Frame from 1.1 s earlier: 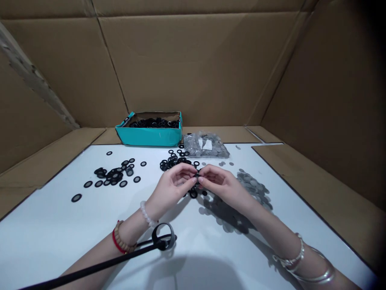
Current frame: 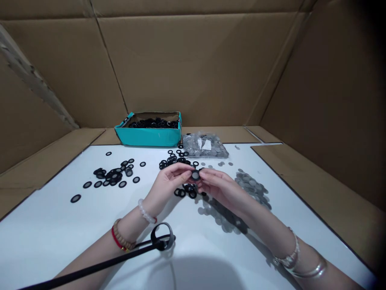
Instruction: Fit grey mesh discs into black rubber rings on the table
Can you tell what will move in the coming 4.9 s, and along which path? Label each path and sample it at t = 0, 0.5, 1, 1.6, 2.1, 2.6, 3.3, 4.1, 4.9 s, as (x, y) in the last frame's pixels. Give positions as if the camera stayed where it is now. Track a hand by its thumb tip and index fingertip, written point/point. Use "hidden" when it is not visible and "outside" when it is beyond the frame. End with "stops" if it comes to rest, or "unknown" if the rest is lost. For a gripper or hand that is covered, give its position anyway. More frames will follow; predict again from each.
black rubber ring: hidden hidden hidden (183, 171) (193, 174) (194, 173) (193, 173) (192, 175) (191, 176)
grey mesh disc: hidden hidden hidden (211, 178) (199, 176) (194, 175) (193, 175) stops
left hand: (192, 172)/(194, 170) (193, 174)/(194, 170) (140, 158)/(143, 157) (186, 174)/(183, 169) (194, 177)/(190, 173) (195, 177)/(194, 169) (193, 175)/(188, 168) (193, 175)/(188, 171) (192, 174)/(186, 173)
right hand: (201, 174)/(198, 179) (200, 171)/(199, 178) (213, 196)/(213, 190) (214, 180)/(211, 178) (200, 176)/(197, 170) (196, 177)/(199, 182) (196, 176)/(195, 181) (192, 180)/(194, 179) (191, 181)/(194, 182)

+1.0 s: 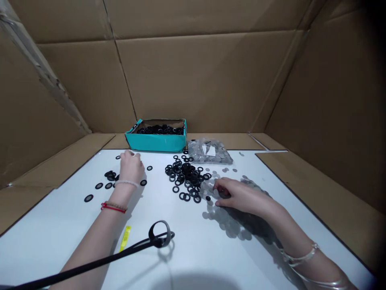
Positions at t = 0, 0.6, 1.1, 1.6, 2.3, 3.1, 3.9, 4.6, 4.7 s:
black rubber ring: hidden (188, 175) (198, 178) (199, 177) (198, 177) (197, 179) (196, 180) (201, 184) (201, 184)
grey mesh disc: hidden (216, 183) (204, 180) (199, 180) (199, 179) (197, 180) (196, 181) (201, 184) (201, 184)
left hand: (148, 162)/(151, 161) (191, 178)/(188, 174) (199, 181)/(195, 177) (200, 181)/(199, 173) (198, 179)/(194, 173) (198, 179)/(194, 175) (198, 178)/(191, 177) (202, 186)/(204, 180) (203, 185)/(204, 179)
right hand: (218, 201)/(217, 195) (219, 185)/(215, 183) (205, 180)/(202, 175) (202, 181)/(204, 186) (201, 180)/(200, 185) (198, 184)/(199, 183) (197, 185)/(200, 186) (203, 188)/(206, 192) (205, 187)/(208, 192)

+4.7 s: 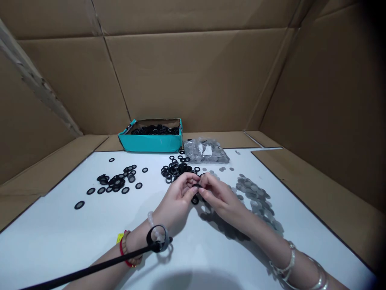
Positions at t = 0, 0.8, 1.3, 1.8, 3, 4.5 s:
left hand: (199, 187)/(201, 181) (196, 180)/(193, 174) (199, 187)/(199, 182) (198, 182)/(195, 178) (195, 179)/(196, 177) (194, 184)/(193, 182)
right hand: (201, 189)/(205, 194) (199, 185)/(199, 187) (201, 190)/(209, 195) (201, 181)/(199, 186) (200, 181)/(199, 188) (200, 187)/(197, 181)

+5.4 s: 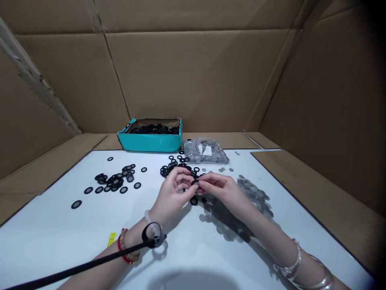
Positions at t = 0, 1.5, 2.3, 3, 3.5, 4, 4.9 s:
left hand: (198, 184)/(191, 175) (197, 182)/(193, 178) (197, 186)/(198, 176) (195, 186)/(195, 181) (197, 182)/(193, 177) (193, 184)/(193, 179) (196, 182)/(199, 176)
right hand: (200, 183)/(198, 184) (203, 181)/(201, 184) (199, 185)/(198, 192) (201, 186)/(205, 193) (198, 184)/(197, 190) (199, 186)/(204, 195) (202, 181)/(203, 188)

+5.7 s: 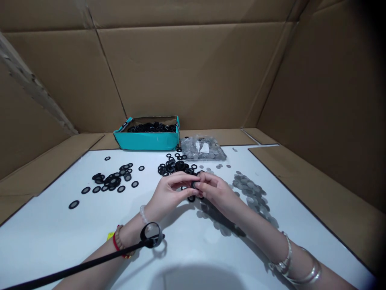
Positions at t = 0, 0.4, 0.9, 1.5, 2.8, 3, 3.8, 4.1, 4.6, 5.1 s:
black rubber ring: (194, 184) (194, 178) (193, 179) (192, 179) hidden hidden (104, 162) stops
grey mesh disc: (194, 184) (194, 179) (193, 179) (192, 180) hidden hidden (104, 162) stops
black rubber ring: hidden hidden hidden hidden hidden hidden (175, 172) (189, 181) (192, 181) (189, 183)
grey mesh disc: hidden hidden hidden hidden hidden hidden (206, 177) (192, 183) stops
left hand: (199, 190)/(201, 182) (194, 181)/(193, 180) (194, 180)/(192, 180) (190, 178)/(188, 177) (133, 164)/(136, 165) (130, 163)/(133, 161) (177, 173)/(176, 176) (190, 180)/(189, 181) (194, 184)/(193, 179) (189, 183)/(181, 167)
right hand: (195, 184)/(204, 189) (194, 182)/(196, 182) (194, 183)/(197, 185) (193, 181)/(194, 185) (210, 190)/(207, 181) (212, 192)/(208, 187) (208, 178)/(211, 187) (195, 182)/(199, 192) (194, 183)/(199, 187) (193, 184)/(194, 184)

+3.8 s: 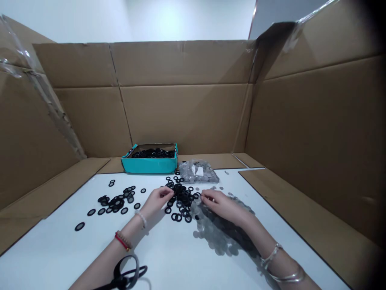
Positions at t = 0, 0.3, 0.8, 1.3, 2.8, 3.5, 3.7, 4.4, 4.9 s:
black rubber ring: (174, 193) (186, 200) (188, 200) (186, 202) (189, 200) (189, 198) (188, 199) (188, 197) (191, 198)
grey mesh disc: (200, 197) (189, 202) (189, 202) (187, 203) (189, 201) (189, 199) (188, 200) (188, 199) (191, 199)
left hand: (176, 193)/(175, 196) (187, 199)/(187, 201) (190, 202)/(190, 198) (186, 202)/(179, 188) (188, 202)/(184, 197) (188, 201)/(188, 199) (187, 201)/(187, 198) (188, 199)/(184, 196) (191, 202)/(191, 196)
right hand: (202, 198)/(205, 206) (191, 201)/(195, 210) (190, 201)/(195, 206) (189, 202)/(191, 204) (191, 202)/(194, 206) stops

